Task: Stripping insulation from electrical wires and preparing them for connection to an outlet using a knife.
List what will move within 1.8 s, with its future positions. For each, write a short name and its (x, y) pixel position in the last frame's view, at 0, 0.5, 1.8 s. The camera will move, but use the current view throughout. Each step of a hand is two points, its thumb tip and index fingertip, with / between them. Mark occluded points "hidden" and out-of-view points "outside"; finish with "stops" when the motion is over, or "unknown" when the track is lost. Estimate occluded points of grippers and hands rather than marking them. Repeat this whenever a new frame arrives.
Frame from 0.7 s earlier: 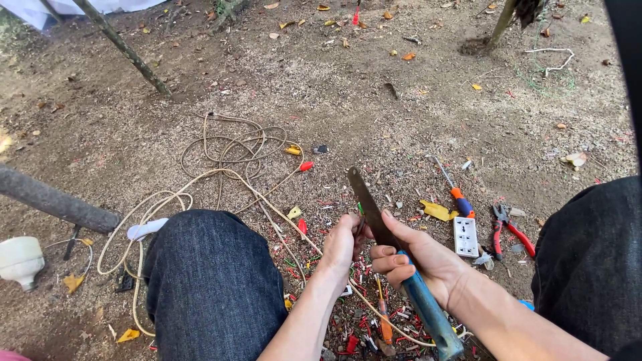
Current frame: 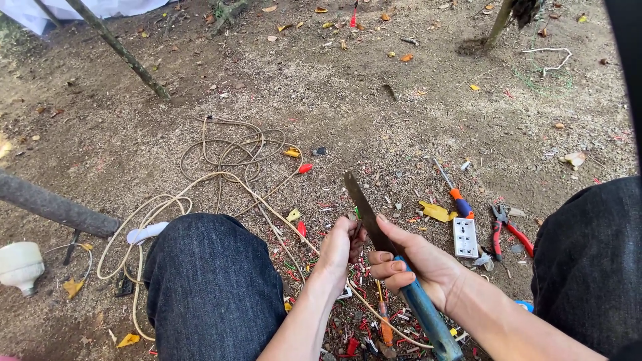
left hand: (350, 219)/(361, 235) (349, 221)/(360, 242) (350, 230)/(368, 247)
right hand: (383, 217)/(379, 237) (382, 220)/(376, 237) (382, 223)/(385, 249)

